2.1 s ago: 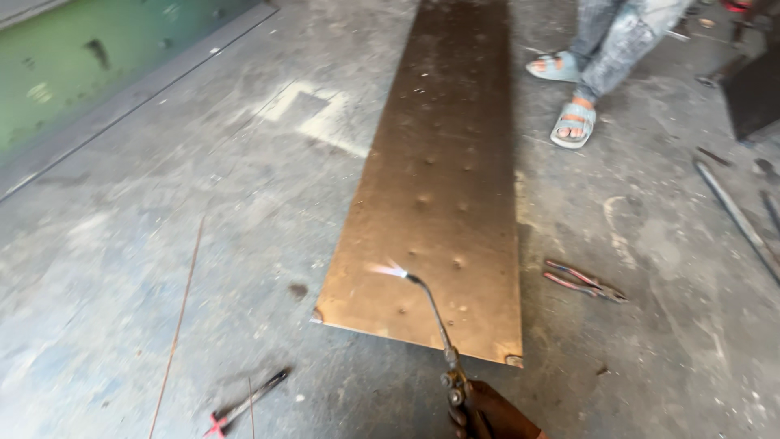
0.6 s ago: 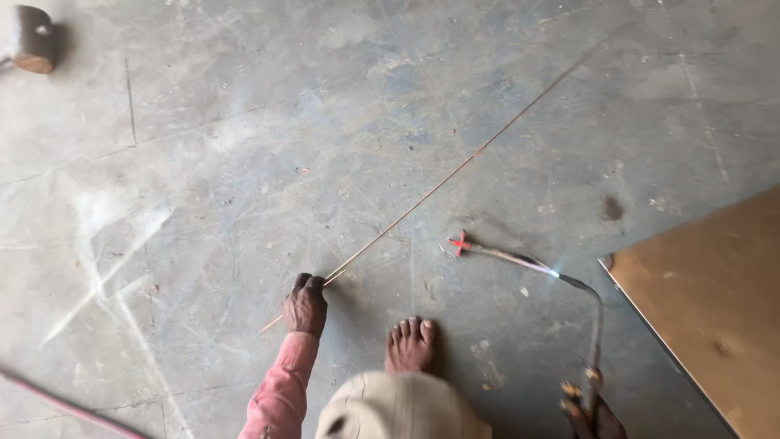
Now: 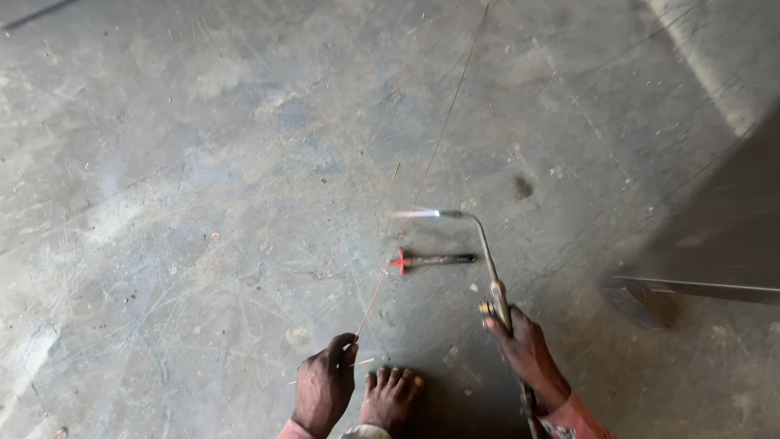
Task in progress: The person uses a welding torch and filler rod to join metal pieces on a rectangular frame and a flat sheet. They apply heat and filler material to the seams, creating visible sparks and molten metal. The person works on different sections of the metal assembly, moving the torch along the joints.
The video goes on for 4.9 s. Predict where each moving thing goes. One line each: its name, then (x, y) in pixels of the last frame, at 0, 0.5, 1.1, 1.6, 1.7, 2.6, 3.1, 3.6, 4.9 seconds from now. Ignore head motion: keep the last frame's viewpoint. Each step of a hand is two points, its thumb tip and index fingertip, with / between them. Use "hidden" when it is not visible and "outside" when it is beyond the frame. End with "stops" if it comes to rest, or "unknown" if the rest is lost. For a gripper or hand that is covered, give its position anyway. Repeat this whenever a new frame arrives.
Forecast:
gas welding torch: (496, 285) (482, 282) (480, 283) (481, 281) (483, 284) (466, 329) (481, 320) (489, 318) outside
long copper filler rod: (435, 150) (433, 167) (437, 160) (449, 123) stops
short thin filler rod: (358, 362) (358, 361) (360, 361) (358, 360) (364, 357) (425, 333) (465, 317) hidden hidden
medium-length copper rod piece: hidden hidden hidden (376, 302) (346, 304) (286, 272) stops
small brown block: (646, 305) (646, 305) (646, 305) (646, 305) (646, 305) (646, 305) (640, 322) (676, 333) hidden
left hand: (355, 347)/(353, 338) (358, 346)/(357, 337) (360, 347)/(359, 339) (353, 340)/(354, 331) (331, 327)/(332, 313) (476, 333)/(479, 331) (492, 329)/(495, 331) (507, 338)/(507, 333) unknown
right hand: (487, 321)/(497, 330) (472, 314)/(485, 321) (471, 315)/(480, 317) (472, 316)/(480, 320) (474, 317)/(480, 321) (558, 343)/(586, 330) (618, 335)/(668, 332) (504, 373)/(485, 371) outside

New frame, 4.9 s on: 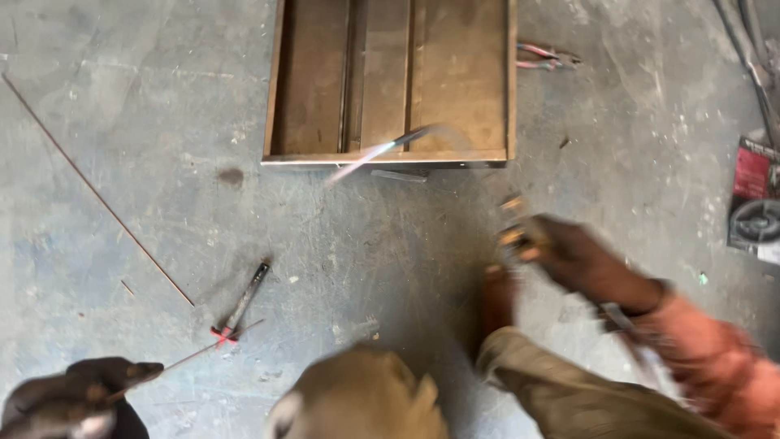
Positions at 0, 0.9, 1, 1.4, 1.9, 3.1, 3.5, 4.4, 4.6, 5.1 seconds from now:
gas welding torch: (509, 207) (594, 100) (582, 110) (581, 165) (582, 156) (581, 167) stops
short thin filler rod: hidden (475, 206) (490, 225) (531, 199) (525, 207) (517, 207) stops
right hand: (528, 259)/(512, 239) (613, 140)/(609, 139) (608, 140)/(600, 137) (609, 187)/(603, 189) (620, 180)/(620, 165) (616, 187)/(621, 172) stops

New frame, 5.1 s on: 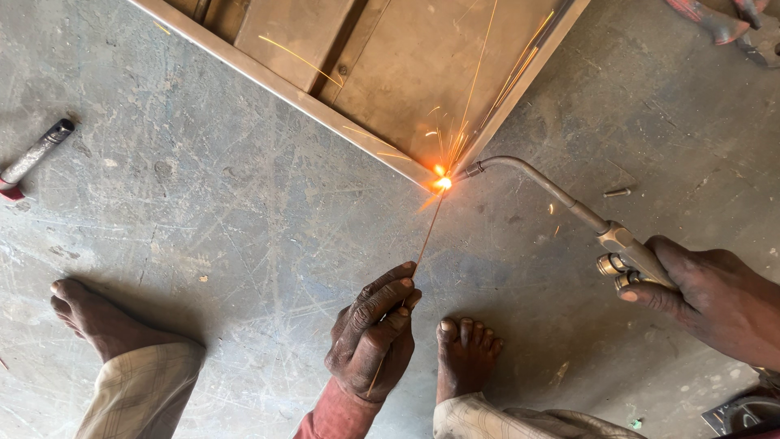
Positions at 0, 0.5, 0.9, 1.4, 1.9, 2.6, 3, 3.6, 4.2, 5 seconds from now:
gas welding torch: (608, 230) (610, 228) (608, 227) (606, 227) (606, 228) (604, 231) (602, 232) (600, 234) (600, 234) (498, 302)
short thin filler rod: (417, 262) (416, 261) (415, 260) (414, 260) (413, 260) (413, 260) (414, 259) (413, 258) (412, 257) (248, 370)
left hand: (419, 292)/(403, 313) (420, 289)/(402, 312) (418, 288)/(401, 308) (418, 286)/(400, 309) (417, 288)/(403, 305) (417, 286)/(401, 305) (416, 284)/(404, 302) (417, 285)/(402, 306) (415, 284)/(401, 303) outside
right hand: (625, 296)/(654, 279) (629, 293)/(654, 278) (624, 289)/(649, 274) (625, 290)/(644, 276) (624, 291)/(646, 274) (622, 293)/(641, 279) (622, 296)/(641, 279) (619, 297)/(636, 278) (617, 297)/(635, 279) (499, 352)/(495, 333)

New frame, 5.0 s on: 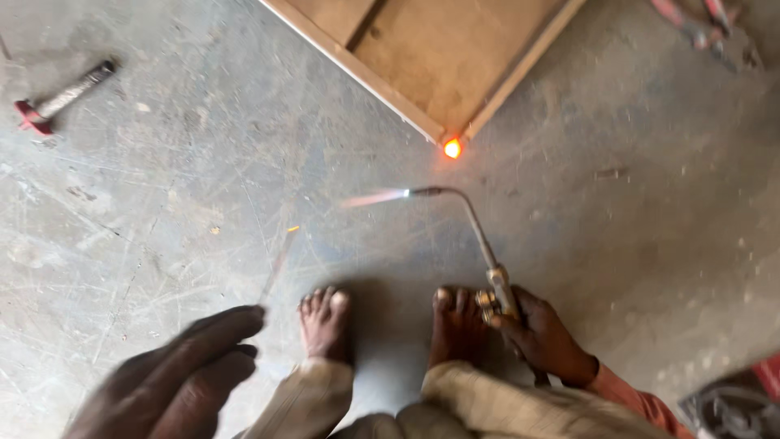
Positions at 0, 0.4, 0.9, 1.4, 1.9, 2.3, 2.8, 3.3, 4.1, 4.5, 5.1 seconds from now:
short thin filler rod: (275, 271) (406, 226) (410, 219) (410, 217) (412, 216) stops
left hand: (249, 358)/(254, 338) (395, 260)/(380, 270) (395, 249)/(377, 268) (399, 249)/(379, 265) (402, 247)/(383, 262) (402, 247)/(382, 264) (404, 243)/(385, 257) (404, 240)/(387, 254) (407, 236)/(389, 251) stops
right hand: (493, 315)/(489, 300) (475, 306)/(487, 303) (478, 298)/(498, 304) stops

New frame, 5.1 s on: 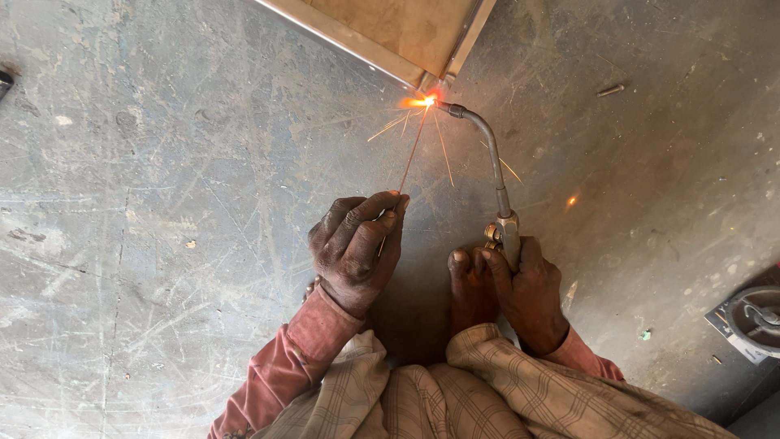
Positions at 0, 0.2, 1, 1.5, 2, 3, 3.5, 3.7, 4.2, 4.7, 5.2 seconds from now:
left hand: (406, 201)/(389, 223) (407, 200)/(389, 223) (407, 195)/(391, 218) (409, 193)/(392, 217) (408, 191)/(392, 213) (412, 191)/(394, 210) (412, 187)/(397, 206) (411, 185)/(397, 204) (411, 184)/(400, 200) (410, 204)/(402, 217) (406, 207)/(399, 218)

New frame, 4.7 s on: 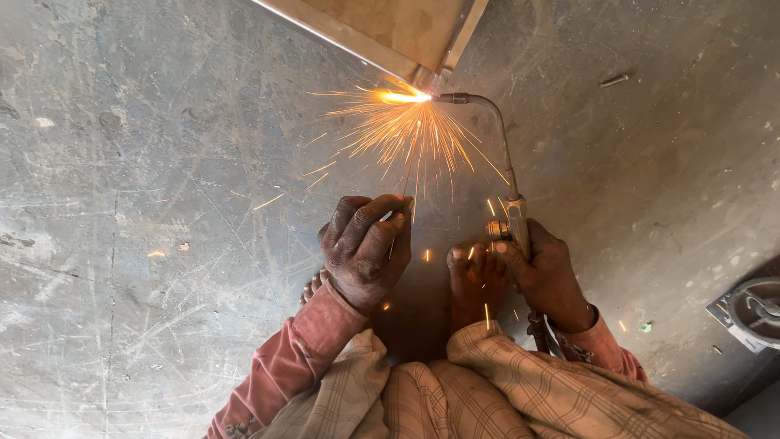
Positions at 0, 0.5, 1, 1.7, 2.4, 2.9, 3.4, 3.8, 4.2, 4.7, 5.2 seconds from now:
gas welding torch: (514, 199) (515, 198) (514, 199) (464, 215) (596, 115) (552, 186) (310, 95) (310, 114) (241, 105) (223, 88) (226, 92)
short thin filler rod: (407, 180) (401, 186) (399, 190) (202, 285) hidden hidden outside hidden outside outside outside
left hand: (407, 206)/(399, 221) (404, 209)/(396, 223) (403, 208)/(392, 225) (234, 308)/(215, 322) outside outside outside unknown
right hand: (499, 243)/(502, 237) (500, 242)/(502, 234) (497, 243)/(502, 239) (473, 265)/(464, 252) (566, 190)/(555, 162) (441, 220)/(461, 208) (270, 160)/(299, 152) (275, 170)/(302, 137) (208, 149)/(246, 139) (187, 134)/(224, 127) (192, 136)/(231, 130)

